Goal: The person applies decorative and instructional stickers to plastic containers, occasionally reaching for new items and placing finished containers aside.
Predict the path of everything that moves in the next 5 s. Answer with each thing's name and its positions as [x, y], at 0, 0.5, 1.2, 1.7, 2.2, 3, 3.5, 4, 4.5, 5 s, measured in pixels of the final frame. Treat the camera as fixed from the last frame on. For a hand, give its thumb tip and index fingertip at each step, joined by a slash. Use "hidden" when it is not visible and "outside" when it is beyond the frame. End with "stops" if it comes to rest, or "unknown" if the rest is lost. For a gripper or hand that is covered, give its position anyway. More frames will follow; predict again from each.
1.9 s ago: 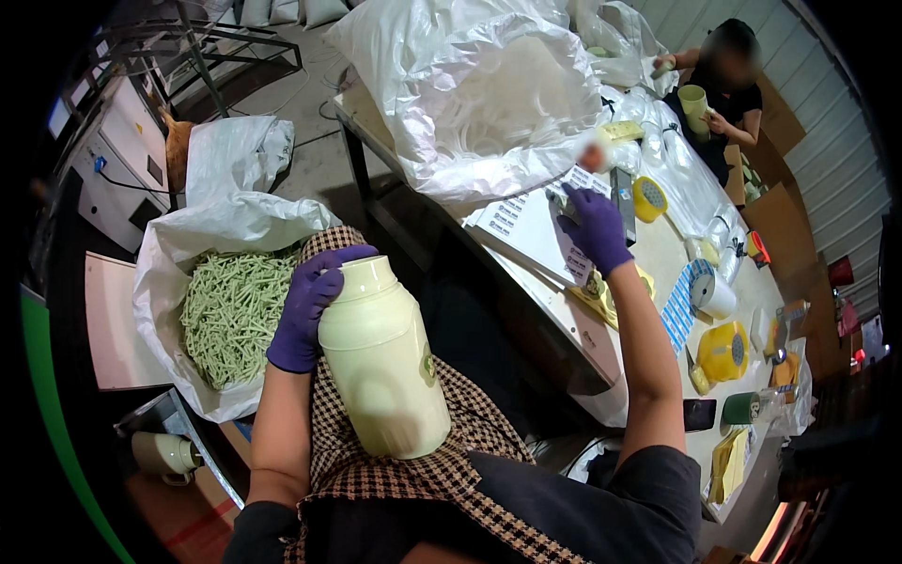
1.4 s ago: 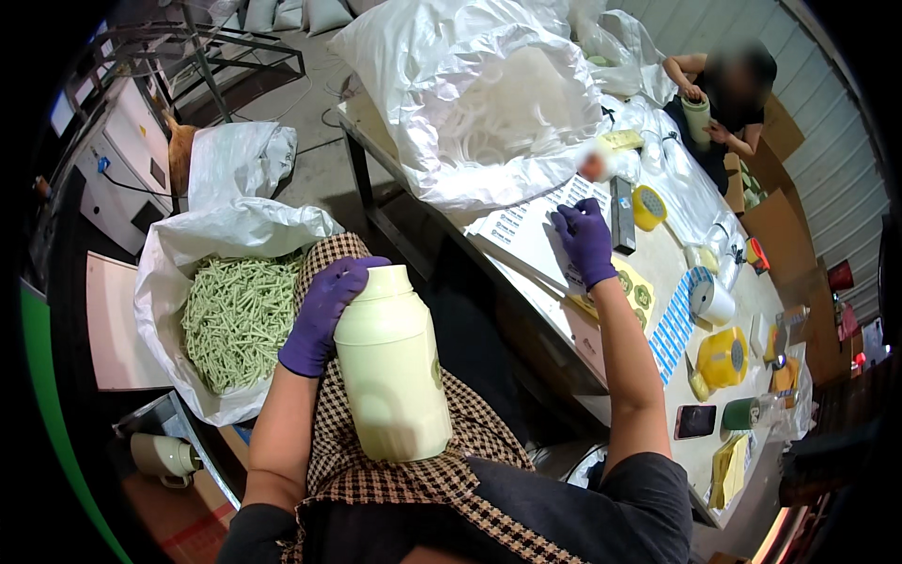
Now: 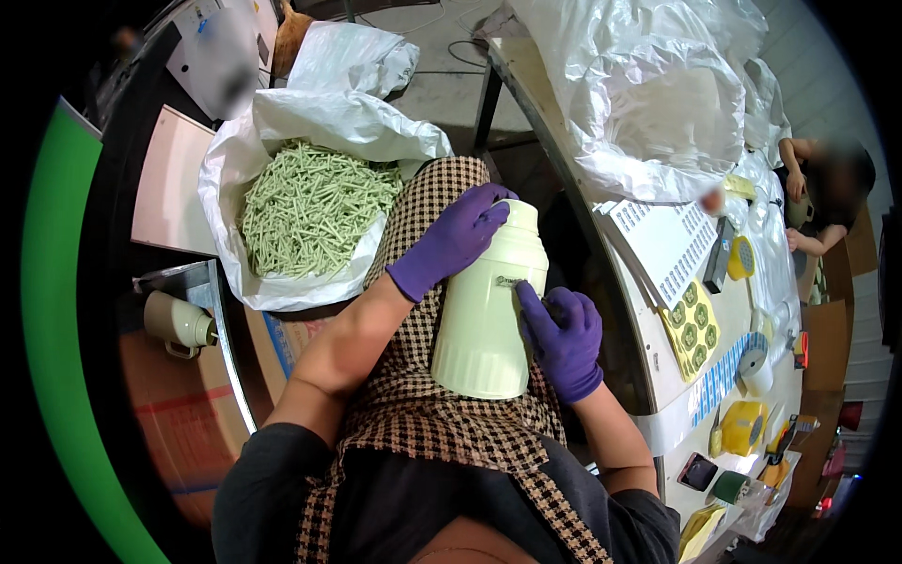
pale green plastic thermos shell: [492, 302] [495, 305] [751, 253] hidden hidden hidden hidden hidden hidden [782, 276]
nearly empty yellow sticker sheet: hidden hidden hidden hidden [494, 509] [494, 509] [507, 475] [520, 439] [583, 399] [596, 365]
small crumpled whitish wad: [554, 313] [562, 308] [684, 269] stops
left hand: [503, 210]/[510, 201] [498, 292]/[521, 199] [494, 238]/[506, 174] [399, 242]/[427, 221] [428, 215]/[462, 211] [430, 250]/[435, 234] [474, 270]/[479, 264] [469, 284]/[485, 273] [567, 392]/[612, 361] [593, 343]/[607, 332]
right hand: [529, 314]/[521, 286] [569, 323]/[555, 283] [746, 313]/[760, 295] [507, 468]/[503, 460] [496, 549]/[484, 545] [466, 512]/[462, 525] [465, 509]/[459, 514] [464, 451]/[467, 444] [545, 411]/[543, 395] [582, 380]/[579, 384]

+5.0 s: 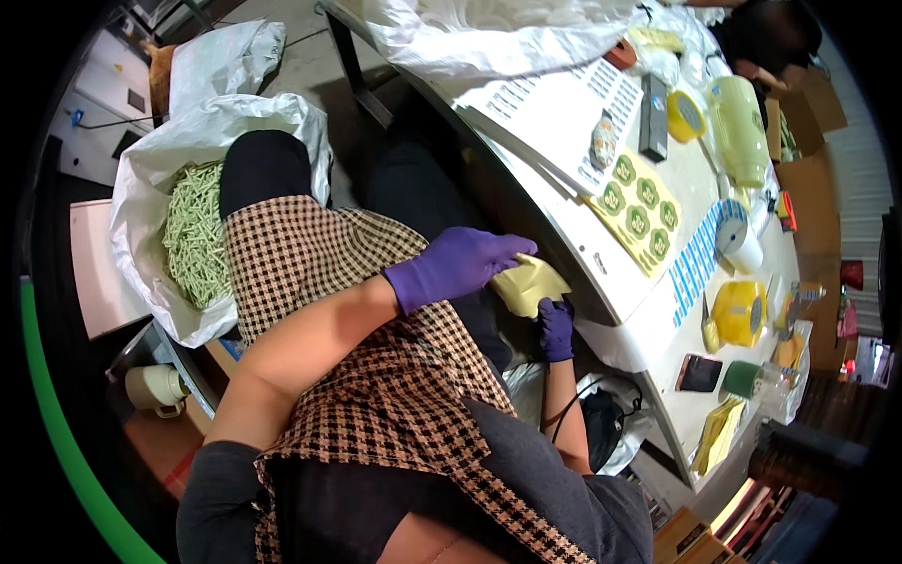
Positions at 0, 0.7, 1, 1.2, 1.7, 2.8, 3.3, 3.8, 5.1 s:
nearly empty yellow sticker sheet: [528, 286] [329, 272] [286, 308] [321, 310] [395, 258] [212, 320] [233, 299] [228, 310] [222, 309]
green flower-shaped sticker: hidden [367, 212] [367, 233] [408, 241] hidden [331, 232] [385, 126] [428, 61] [415, 53]
green flower-shaped sticker: hidden [359, 272] [308, 270] [335, 267] hidden hidden [345, 227] [326, 231] hidden
left hand: [514, 262]/[529, 243] [375, 248]/[351, 127] [357, 270]/[415, 119] [383, 271]/[467, 133] [287, 238]/[283, 131] [301, 205]/[316, 124] [319, 201]/[330, 143] [302, 220]/[280, 162] [305, 223]/[298, 173]
right hand: [538, 297]/[538, 302] [527, 372]/[533, 353] [617, 403]/[613, 370] [474, 244]/[505, 109] [431, 195]/[489, 128] [382, 261]/[370, 221] [385, 266]/[376, 249] [435, 61]/[444, 42] [328, 240]/[305, 238]

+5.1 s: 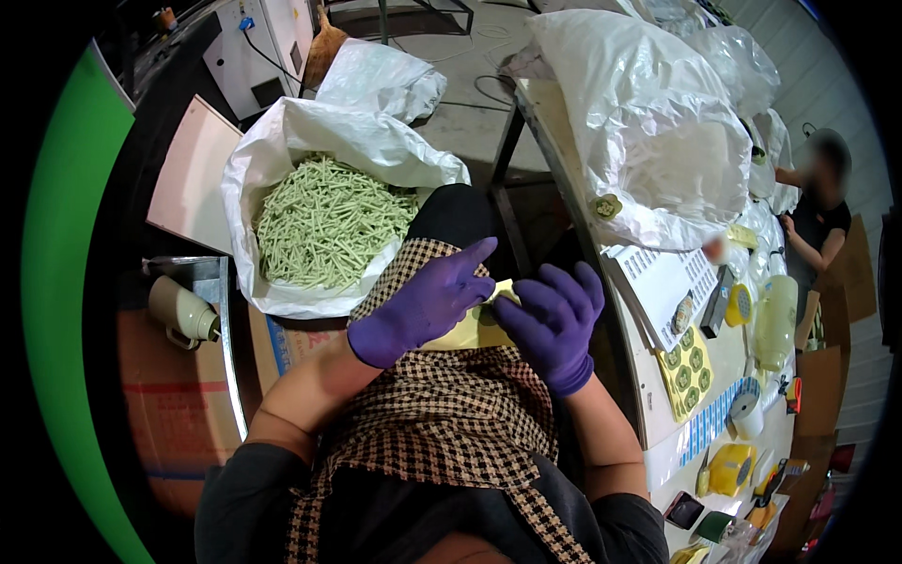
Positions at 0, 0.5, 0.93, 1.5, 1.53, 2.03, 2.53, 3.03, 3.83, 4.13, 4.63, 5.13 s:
pale green plastic thermos shell: [182, 310] [182, 310] [182, 310] [182, 310] [182, 310] [182, 310] [153, 326] [183, 342] [230, 309] [366, 326] [359, 232] [384, 275]
nearly empty yellow sticker sheet: [472, 323] [476, 329] [481, 342] [497, 352] [501, 351] hidden hidden hidden hidden hidden hidden hidden
green flower-shaped sticker: hidden [499, 318] [596, 162] [607, 164] stops
left hand: [489, 287]/[489, 245] [487, 290]/[492, 239] [468, 293]/[469, 253] [495, 312]/[496, 249] [497, 309]/[493, 242] [269, 311]/[266, 293] [230, 330]/[226, 337] [172, 368]/[164, 360] [262, 330]/[225, 244] [382, 348]/[395, 265] [361, 271]/[366, 182] [410, 347]/[429, 305]
right hand: [503, 309]/[502, 301] [515, 325]/[509, 327] [600, 163]/[611, 156] [515, 368]/[517, 346] [527, 362]/[527, 349] [597, 344]/[595, 339] [611, 356]/[609, 349] [587, 337]/[587, 327] [410, 358]/[378, 342] [387, 350]/[375, 331] [455, 332]/[446, 283] [621, 171]/[631, 179]

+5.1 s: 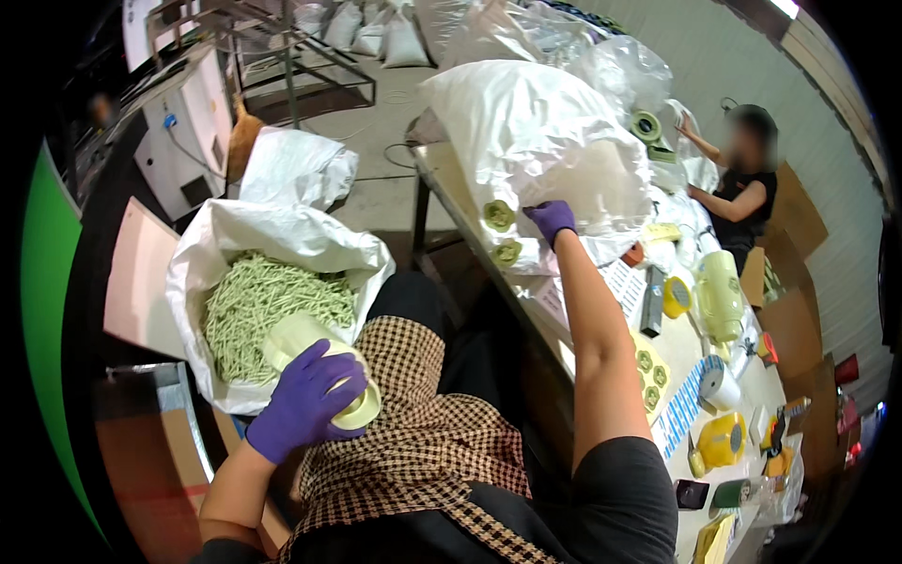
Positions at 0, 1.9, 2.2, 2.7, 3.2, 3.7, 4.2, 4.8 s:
pale green plastic thermos shell: [317, 364] [284, 395] [281, 383] [389, 360] [416, 355] [397, 358] [414, 358] [411, 359]
left hand: [361, 422]/[366, 381] [353, 427]/[336, 345] [291, 424]/[252, 357] [382, 473]/[413, 480] [401, 464]/[435, 469] [382, 467]/[419, 473] [396, 465]/[427, 472] [397, 461]/[442, 472]
right hand: [526, 211]/[538, 215] [356, 424]/[334, 407] [402, 293]/[403, 281] [638, 424]/[647, 416] [663, 449]/[669, 450] [649, 410]/[663, 394] [664, 455]/[668, 454] [670, 435]/[675, 434]

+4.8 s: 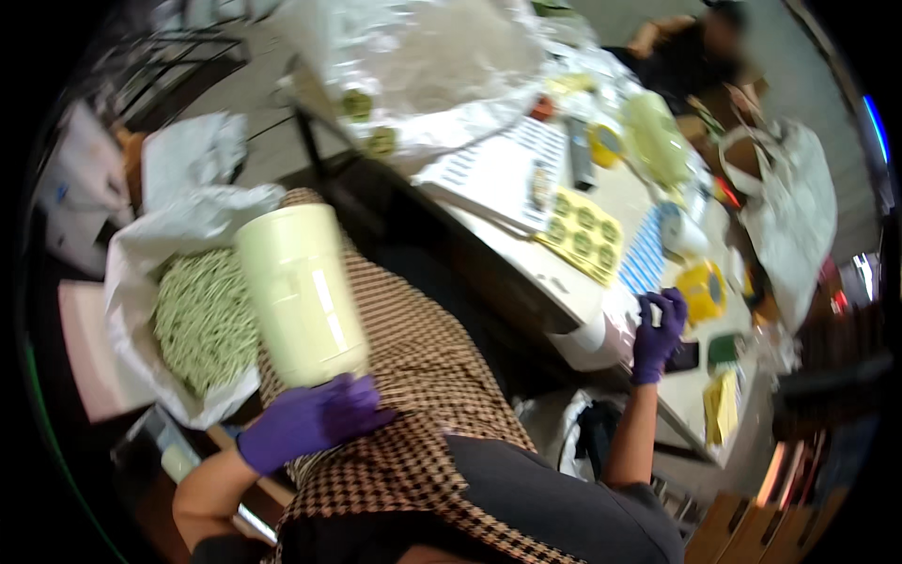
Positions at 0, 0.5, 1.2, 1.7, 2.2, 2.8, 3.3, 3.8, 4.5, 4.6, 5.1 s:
pale green plastic thermos shell: [303, 299] [314, 306] [233, 322] [347, 321] [339, 313] [335, 317] [324, 332] [324, 332] [334, 255] [418, 174] [484, 165]
green flower-shaped sticker: hidden hidden hidden hidden [560, 223] [589, 242] [380, 344] [369, 347] [399, 255] hidden hidden
blue and white barcode sticker: [654, 313] [307, 229] hidden hidden hidden hidden hidden hidden hidden hidden hidden
left hand: [349, 411]/[396, 407] [363, 407]/[382, 396] [238, 440]/[222, 407] [315, 214]/[345, 202] [311, 213]/[327, 216] [283, 219]/[319, 210] [261, 234]/[319, 209] [259, 236]/[322, 208] [241, 275]/[242, 243] [421, 215]/[362, 180] [521, 161]/[475, 127]
right hand: [641, 298]/[646, 296] [308, 215]/[315, 217] [500, 207]/[508, 191] [558, 225]/[566, 214] [563, 215]/[570, 214] [625, 217]/[595, 224] [401, 315]/[396, 311] [376, 332]/[378, 316] [539, 181]/[565, 155] [528, 183]/[544, 158] [533, 167]/[531, 155]

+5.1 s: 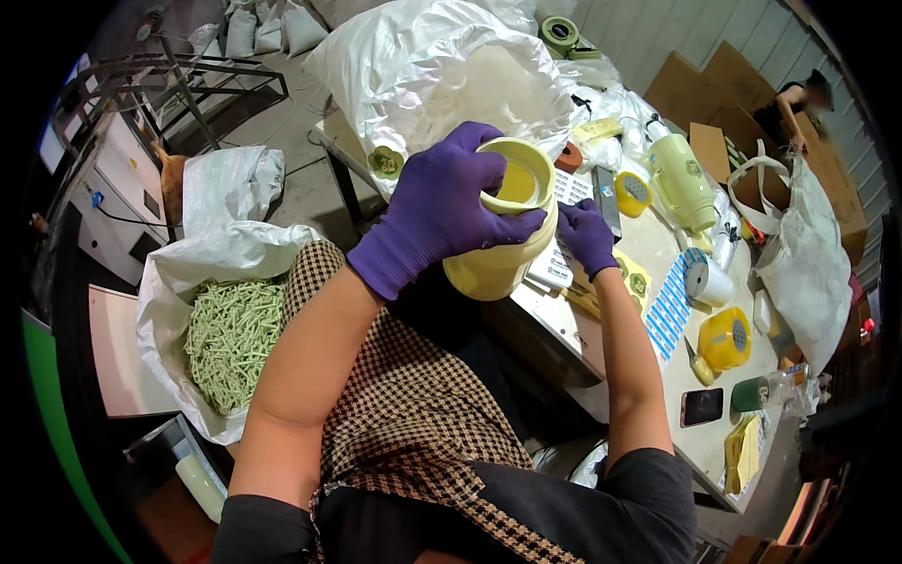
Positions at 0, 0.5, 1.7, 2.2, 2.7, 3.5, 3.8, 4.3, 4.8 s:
pale green plastic thermos shell: [500, 226] [418, 260] [380, 371] [341, 366] [344, 368] [596, 234] [603, 136] hidden hidden
small black logo sticker: hidden hidden [383, 345] [358, 360] [329, 377] hidden hidden hidden hidden
left hand: [536, 220]/[493, 186] [450, 226]/[404, 200] [373, 271]/[381, 269] [272, 328]/[302, 310] [289, 281]/[320, 256] [371, 288]/[381, 274] [270, 367]/[276, 360] [241, 541]/[254, 544] [200, 531]/[208, 527]
right hand: [558, 216]/[556, 204] [615, 185]/[612, 168] [443, 368]/[403, 338] [560, 251]/[566, 211] [492, 354]/[464, 328] [607, 284]/[604, 258] [589, 191]/[558, 171] outside outside

